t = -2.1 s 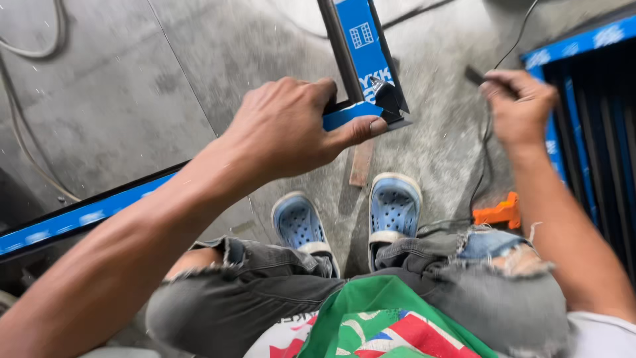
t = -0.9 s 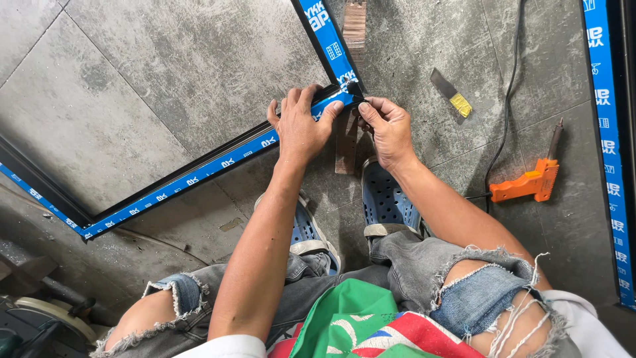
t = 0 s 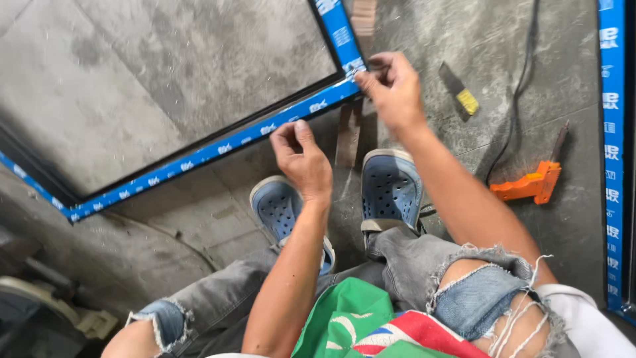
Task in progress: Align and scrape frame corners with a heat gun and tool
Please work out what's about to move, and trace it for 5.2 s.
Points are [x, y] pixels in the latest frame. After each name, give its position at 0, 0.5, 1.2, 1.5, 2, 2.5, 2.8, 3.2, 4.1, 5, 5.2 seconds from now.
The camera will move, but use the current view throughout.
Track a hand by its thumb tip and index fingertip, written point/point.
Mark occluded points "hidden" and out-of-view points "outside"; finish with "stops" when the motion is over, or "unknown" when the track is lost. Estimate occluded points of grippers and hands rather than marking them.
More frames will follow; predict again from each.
black window frame with blue tape: [268, 126] [270, 131] [279, 132] [280, 128] [260, 136] [273, 130] [271, 131] [270, 135] [271, 135] stops
left hand: [297, 125]/[298, 127] [303, 125]/[308, 135] [174, 191]/[185, 185] [172, 191]/[181, 183] [142, 200]/[154, 191] [219, 166]/[228, 158] [217, 169]/[220, 169] [355, 106]/[321, 82] [365, 100]/[325, 83] [365, 101]/[369, 108] [366, 99]/[374, 104]
right hand: [357, 74]/[369, 62] [355, 74]/[369, 80] [406, 54]/[406, 48] [414, 45]/[414, 40] [375, 66]/[380, 66] [360, 73]/[367, 78] [376, 71]/[379, 73] [366, 96]/[365, 102] [372, 64]/[376, 73] [377, 77]/[380, 85] [373, 75]/[379, 81]

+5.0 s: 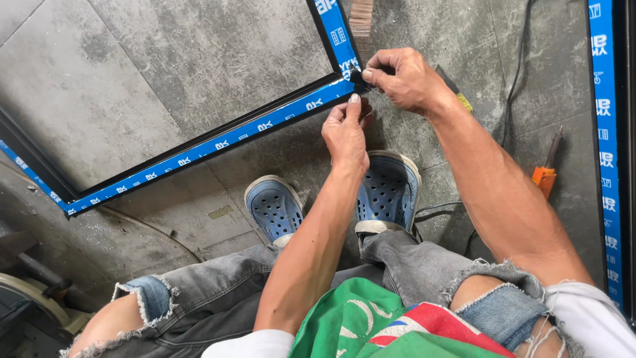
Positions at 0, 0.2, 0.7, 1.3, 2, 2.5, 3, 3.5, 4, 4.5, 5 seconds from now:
black window frame with blue tape: [263, 125] [263, 125] [264, 127] [273, 128] [264, 128] [256, 143] [250, 145] [248, 146] outside outside outside
orange heat gun: [544, 179] [544, 179] [544, 179] [544, 179] [536, 187] [518, 158] [505, 47] stops
left hand: [354, 97]/[359, 105] [355, 95]/[364, 101] [358, 95]/[364, 103] [368, 96]/[367, 104] [363, 94]/[361, 97] [324, 115]/[315, 128] [319, 119]/[319, 124] [320, 118]/[319, 130] [311, 1]/outside [316, 8]/outside outside
right hand: [365, 73]/[369, 81] [362, 71]/[368, 78] [366, 78]/[373, 85] [374, 75]/[368, 80] [509, 179]/[549, 204] [491, 171]/[542, 164] [412, 57]/[422, 42] [331, 50]/[341, 64] [344, 52]/[347, 58] outside outside

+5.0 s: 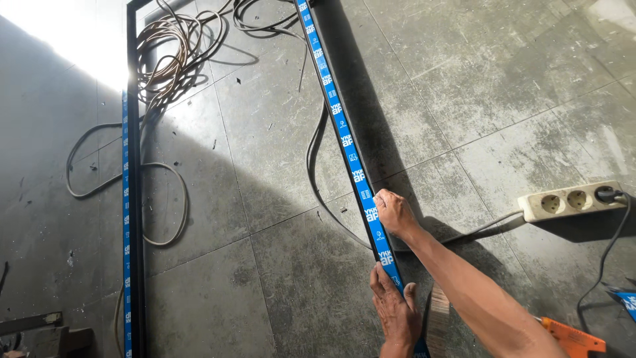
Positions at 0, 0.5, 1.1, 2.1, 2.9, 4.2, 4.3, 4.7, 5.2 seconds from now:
black window frame with blue tape: [360, 179] outside outside outside stops
orange heat gun: [570, 338] [570, 338] [570, 338] [570, 338] [571, 333] outside outside stops
left hand: [411, 280]/[378, 264] [402, 283]/[382, 262] [397, 351]/[402, 346] outside outside outside stops
right hand: [375, 198]/[381, 206] [406, 272]/[407, 279] [432, 340]/[433, 345] [437, 351]/[435, 354] [569, 344]/[633, 351] outside outside outside outside

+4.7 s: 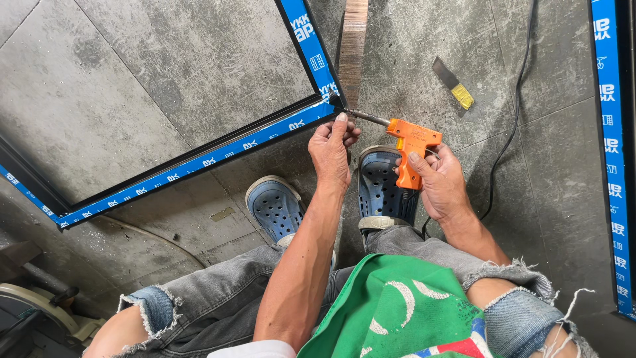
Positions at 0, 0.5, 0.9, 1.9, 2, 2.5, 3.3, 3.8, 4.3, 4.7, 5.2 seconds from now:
black window frame with blue tape: [249, 143] [250, 144] [250, 143] [250, 143] [250, 143] [234, 148] [240, 146] [250, 142] stops
left hand: [344, 115]/[344, 123] [345, 114]/[345, 123] [345, 114]/[346, 123] [345, 117]/[350, 133] [334, 104]/[335, 127] [349, 93]/[349, 85] [335, 95]/[348, 98] [322, 106]/[322, 103] [344, 115]/[324, 120] stops

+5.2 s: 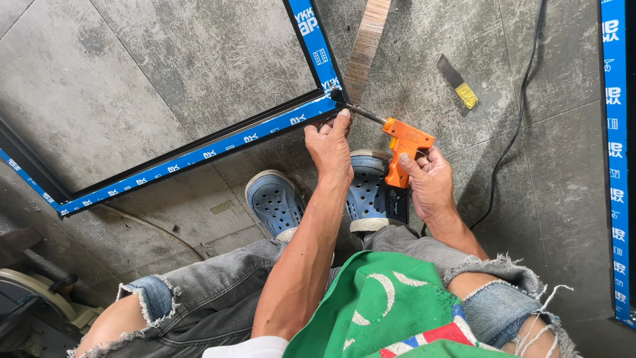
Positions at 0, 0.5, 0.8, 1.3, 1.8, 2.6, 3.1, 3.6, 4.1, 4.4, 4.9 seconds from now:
orange heat gun: [406, 144] [407, 145] [407, 144] [406, 144] [406, 145] [407, 144] [407, 144] [407, 144] [405, 145] [439, 132] [439, 132]
right hand: [402, 154]/[413, 141] [402, 156]/[414, 141] [401, 156]/[414, 142] [401, 156]/[412, 143] [400, 156]/[410, 142] [401, 156]/[415, 141] [399, 156]/[413, 143] [399, 158]/[411, 144] [398, 158]/[411, 143] [443, 151]/[491, 130] [350, 91]/[345, 93]

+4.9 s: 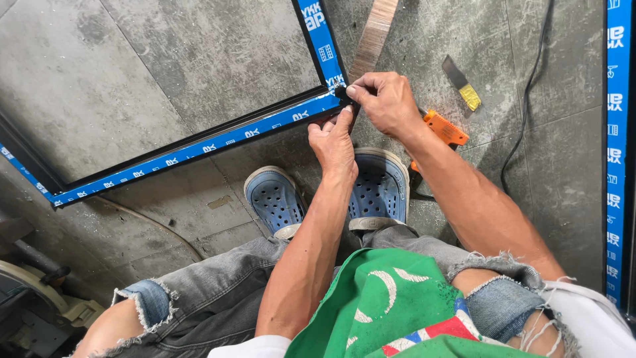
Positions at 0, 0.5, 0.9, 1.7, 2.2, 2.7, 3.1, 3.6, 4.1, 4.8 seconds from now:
black window frame with blue tape: [251, 131] [251, 130] [251, 132] [251, 132] [251, 131] [290, 115] stops
left hand: [354, 104]/[331, 108] [353, 103]/[330, 107] [353, 104]/[330, 108] [353, 110]/[327, 109] [331, 105]/[331, 121] [354, 57]/[347, 54] [355, 76]/[346, 64] stops
right hand: [353, 88]/[349, 90] [354, 91]/[350, 96] [354, 91]/[351, 99] [352, 93]/[357, 100] [352, 94]/[358, 101] [355, 96]/[358, 104] [355, 97]/[358, 106] [356, 98]/[359, 107] [355, 99]/[356, 109] [354, 103]/[356, 113]

